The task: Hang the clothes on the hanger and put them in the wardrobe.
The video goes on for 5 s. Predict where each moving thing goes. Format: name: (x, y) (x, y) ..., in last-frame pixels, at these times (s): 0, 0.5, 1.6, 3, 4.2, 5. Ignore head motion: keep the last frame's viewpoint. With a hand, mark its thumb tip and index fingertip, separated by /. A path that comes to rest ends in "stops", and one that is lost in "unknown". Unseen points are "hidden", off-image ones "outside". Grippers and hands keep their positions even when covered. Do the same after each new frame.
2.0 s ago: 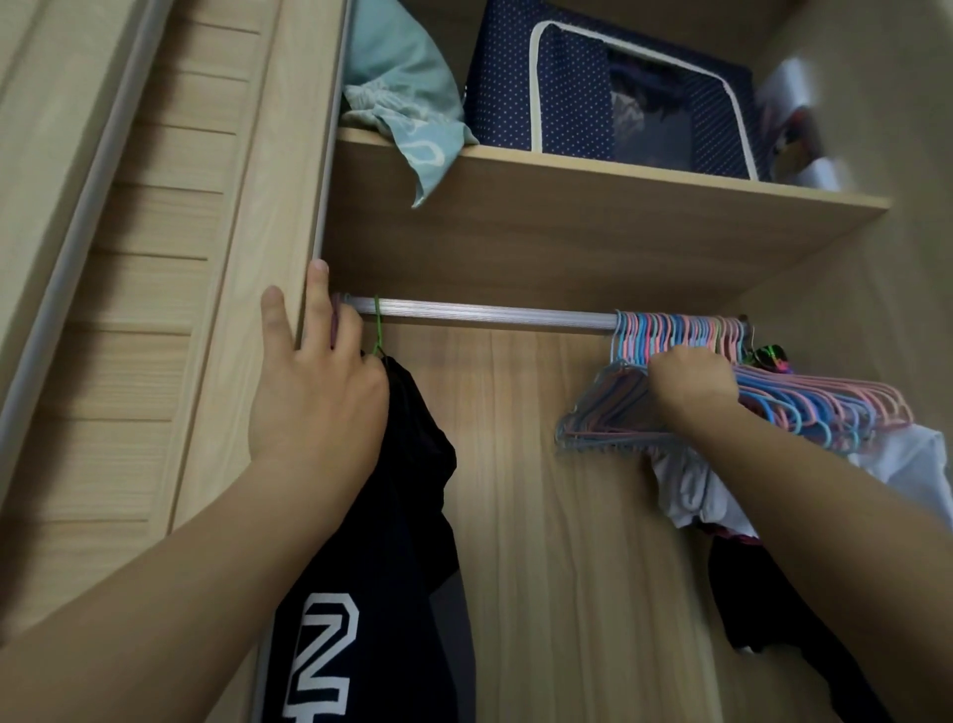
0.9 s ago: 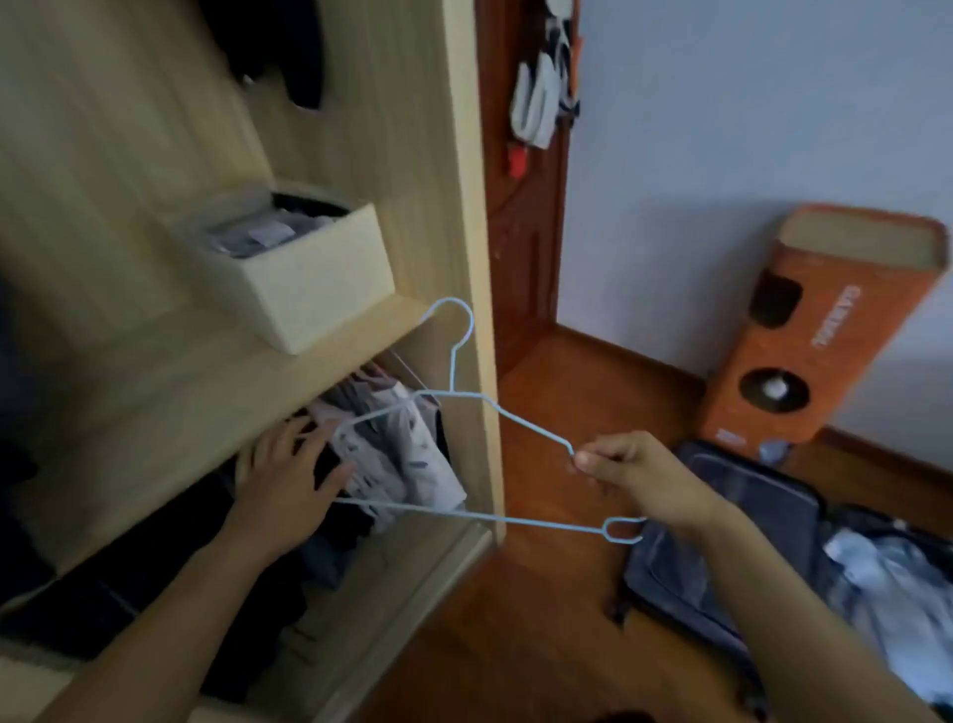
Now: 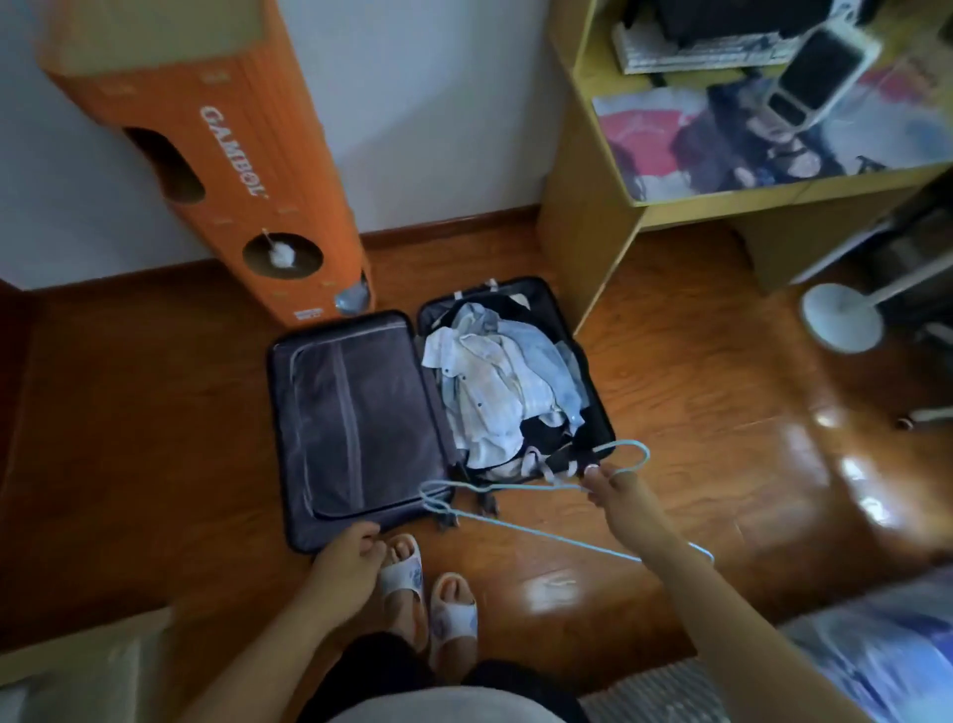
light blue wire hanger: (566, 504) (633, 380) (539, 374) (632, 207) outside outside
light blue plaid shirt: (484, 388) (484, 388) (480, 390) (735, 258) (637, 239) (567, 265)
left hand: (379, 546)/(389, 539) (481, 422)/(486, 428) (458, 373)/(458, 363) (780, 8)/outside outside/(545, 86) outside
right hand: (588, 475)/(588, 497) (657, 356)/(644, 353) (540, 354)/(536, 358) (712, 149)/(737, 170) outside outside

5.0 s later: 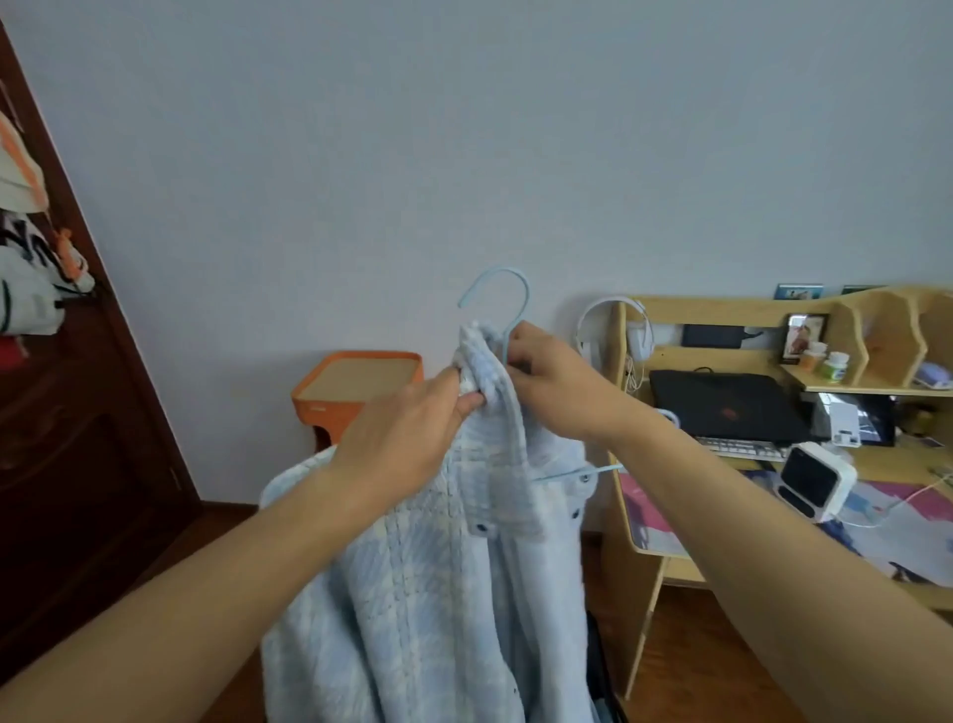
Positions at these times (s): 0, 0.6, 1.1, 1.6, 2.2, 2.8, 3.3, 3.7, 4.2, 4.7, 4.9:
light blue wire hanger: (506, 388) (420, 501) (411, 404) (390, 373) (20, 639) hidden hidden hidden hidden hidden hidden
light blue plaid shirt: (439, 559) (358, 606) (377, 548) (403, 551) outside hidden hidden hidden hidden hidden hidden
left hand: (474, 394)/(448, 403) (363, 454)/(334, 451) (341, 402)/(314, 393) (346, 387)/(316, 448) outside unknown
right hand: (488, 370)/(504, 389) (499, 566)/(511, 553) (455, 306)/(450, 326) (443, 350)/(447, 379) (401, 478)/(381, 505) unknown

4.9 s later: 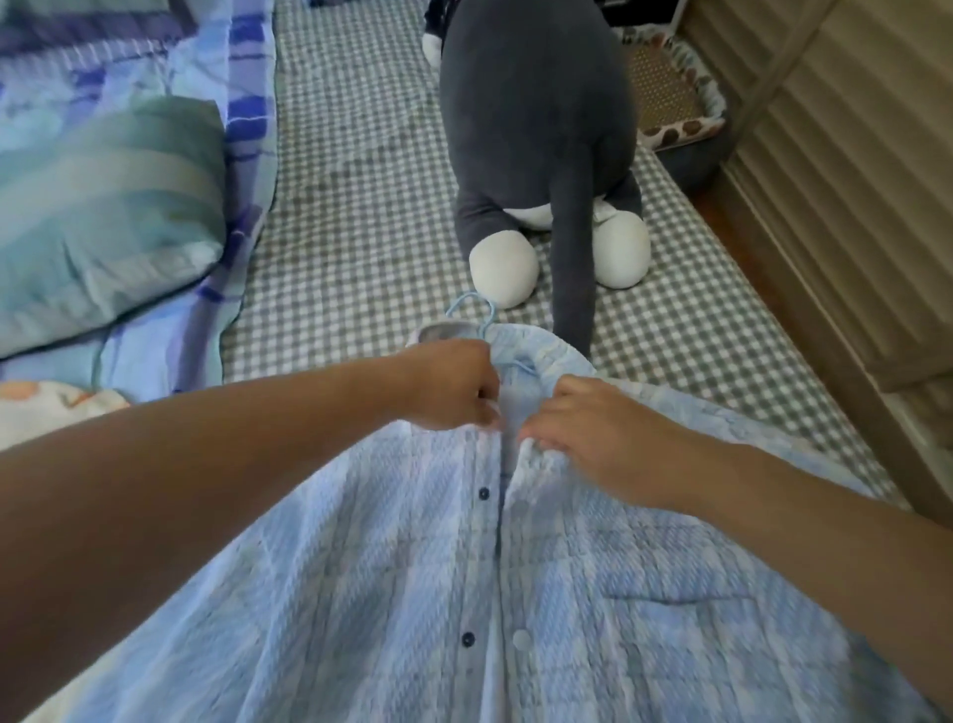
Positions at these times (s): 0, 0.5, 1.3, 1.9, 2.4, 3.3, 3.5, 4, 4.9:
light blue plaid shirt: (506, 574) (511, 581) (514, 583) (508, 587) (505, 594) (530, 616) (516, 616) (520, 623) (518, 626)
left hand: (502, 419)/(481, 426) (505, 422)/(488, 438) (515, 466)/(492, 459) (516, 439)/(517, 434) (509, 421)/(505, 435) (476, 523)/(478, 519) (461, 522)/(466, 514) (472, 516)/(481, 519) (472, 518)/(482, 518)
right hand: (547, 439)/(524, 451) (514, 439)/(510, 430) (506, 438)/(506, 438) (507, 453)/(521, 429) (505, 430)/(515, 417) (506, 517)/(500, 503) (507, 517)/(503, 503) (513, 523)/(504, 509) (500, 533)/(496, 517)

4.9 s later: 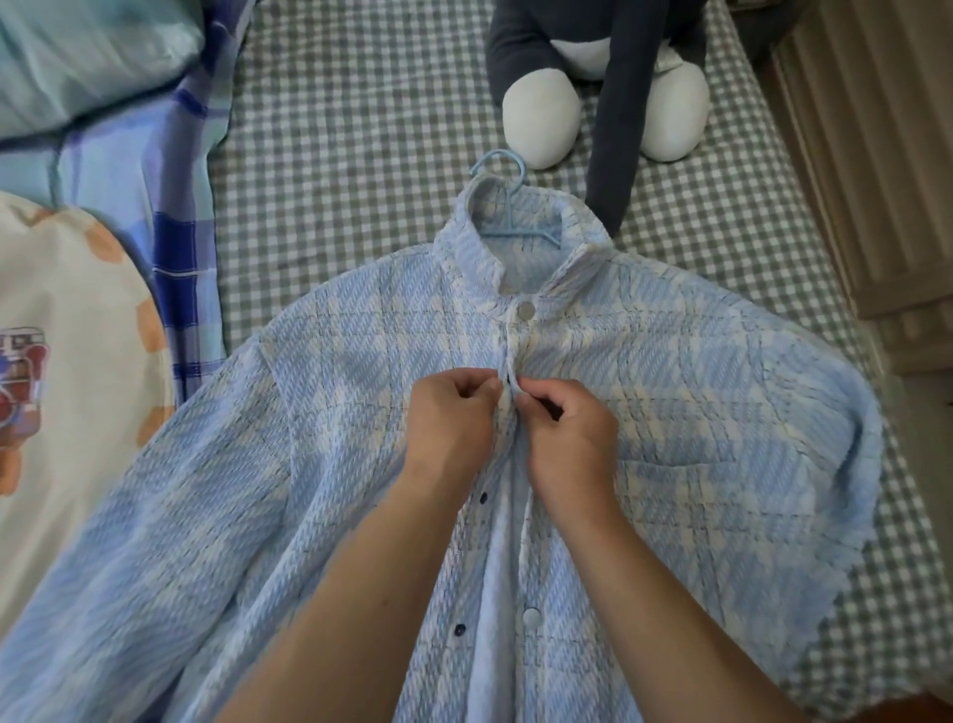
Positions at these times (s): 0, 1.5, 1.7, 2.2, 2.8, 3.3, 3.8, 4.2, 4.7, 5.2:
light blue plaid shirt: (506, 484) (507, 509) (500, 530) (515, 552) (529, 602) (516, 582) (511, 578) (513, 550) (520, 613) (509, 615)
left hand: (493, 375)/(502, 376) (467, 430)/(485, 402) (442, 594)/(461, 593) (466, 514)/(450, 526) (531, 585)/(556, 568) (520, 575)/(518, 527) (526, 573)/(559, 569) (507, 718)/(475, 681) outside outside
right hand: (519, 391)/(516, 377) (547, 423)/(560, 394) (525, 542)/(543, 529) (569, 552)/(568, 531) (575, 539)/(557, 532) (543, 556)/(535, 528) (530, 552)/(517, 518) (577, 688)/(589, 666) outside outside/(526, 700)

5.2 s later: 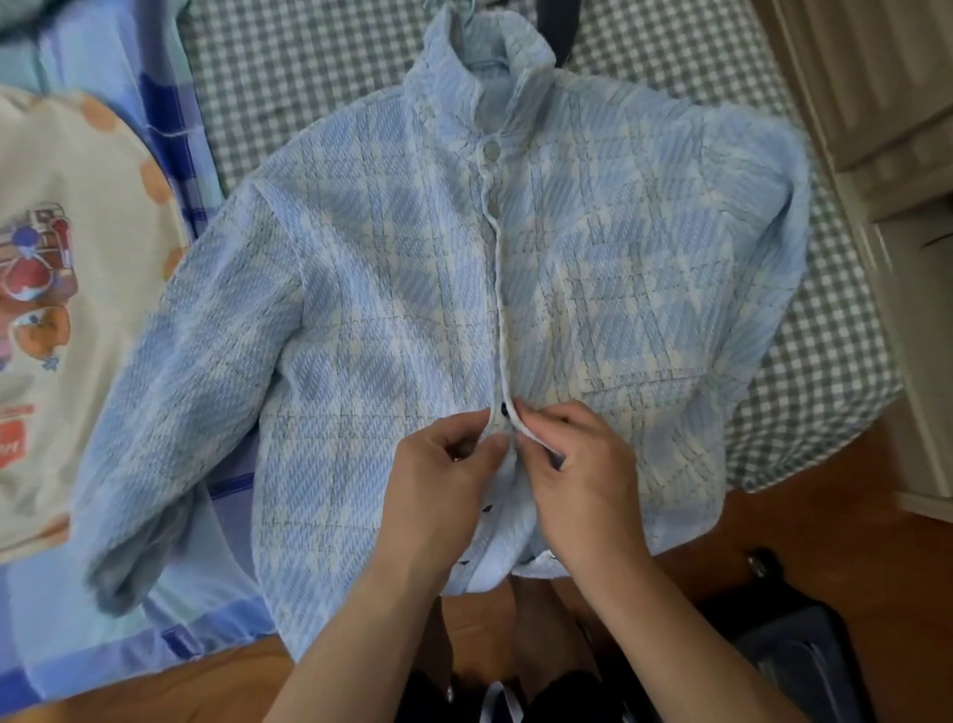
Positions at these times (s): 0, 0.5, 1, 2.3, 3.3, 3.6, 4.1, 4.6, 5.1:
light blue plaid shirt: (488, 335) (489, 333) (491, 319) (524, 488) (497, 476) (499, 472) (502, 440) (512, 595) (503, 536)
left hand: (499, 434)/(509, 415) (502, 429)/(509, 415) (480, 547)/(471, 531) (532, 640)/(562, 618) (519, 609)/(552, 599) (507, 605)/(566, 661) (310, 654)/(332, 639) outside outside
right hand: (517, 432)/(509, 398) (518, 427)/(510, 420) (524, 544)/(556, 526) (570, 610)/(534, 573) (568, 584)/(512, 561) (566, 592)/(515, 566) (734, 668)/(673, 602) outside outside

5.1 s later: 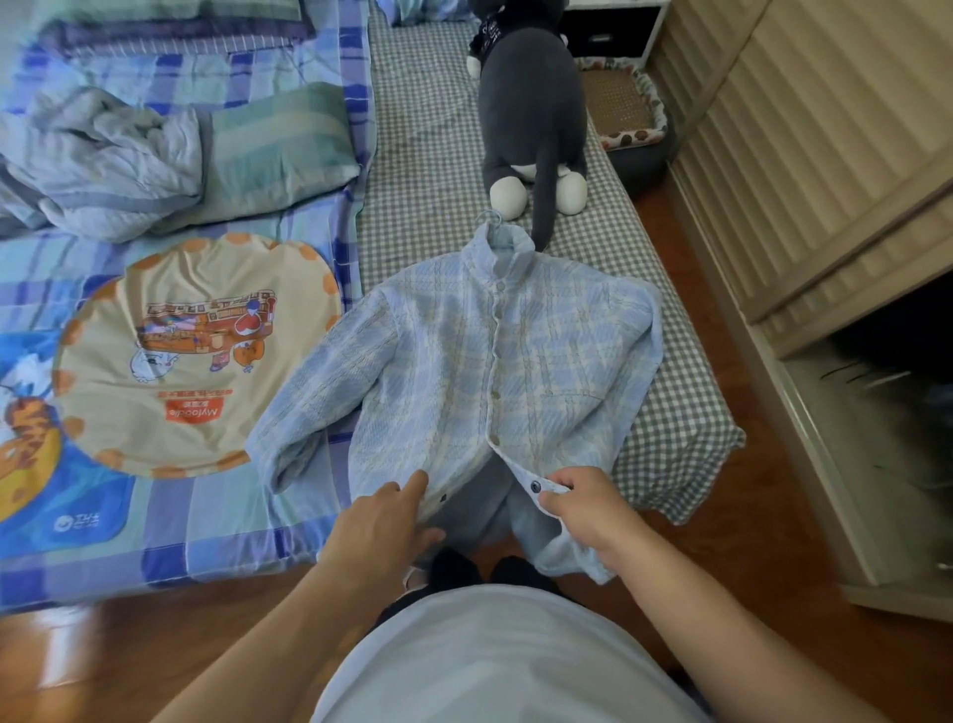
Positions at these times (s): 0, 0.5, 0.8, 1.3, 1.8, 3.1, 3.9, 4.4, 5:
light blue wire hanger: (502, 243) (502, 243) (502, 243) (502, 243) (502, 243) (502, 243) (502, 243) (502, 243) (521, 245)
light blue plaid shirt: (488, 388) (490, 390) (492, 389) (489, 393) (485, 401) (493, 391) (486, 354) (498, 355) (537, 297)
left hand: (435, 528)/(414, 497) (407, 576)/(416, 516) (414, 482)/(407, 489) (450, 527)/(461, 496) (470, 529)/(511, 507) (479, 550)/(501, 552) (401, 340)/(415, 339) (429, 322)/(442, 316) (501, 204)/(504, 201)
right hand: (548, 498)/(559, 503) (556, 474)/(550, 475) (559, 465)/(557, 467) (521, 485)/(516, 492) (506, 498)/(496, 487) (508, 532)/(493, 521) (560, 291)/(553, 298) (515, 253)/(524, 240) (564, 222)/(575, 167)

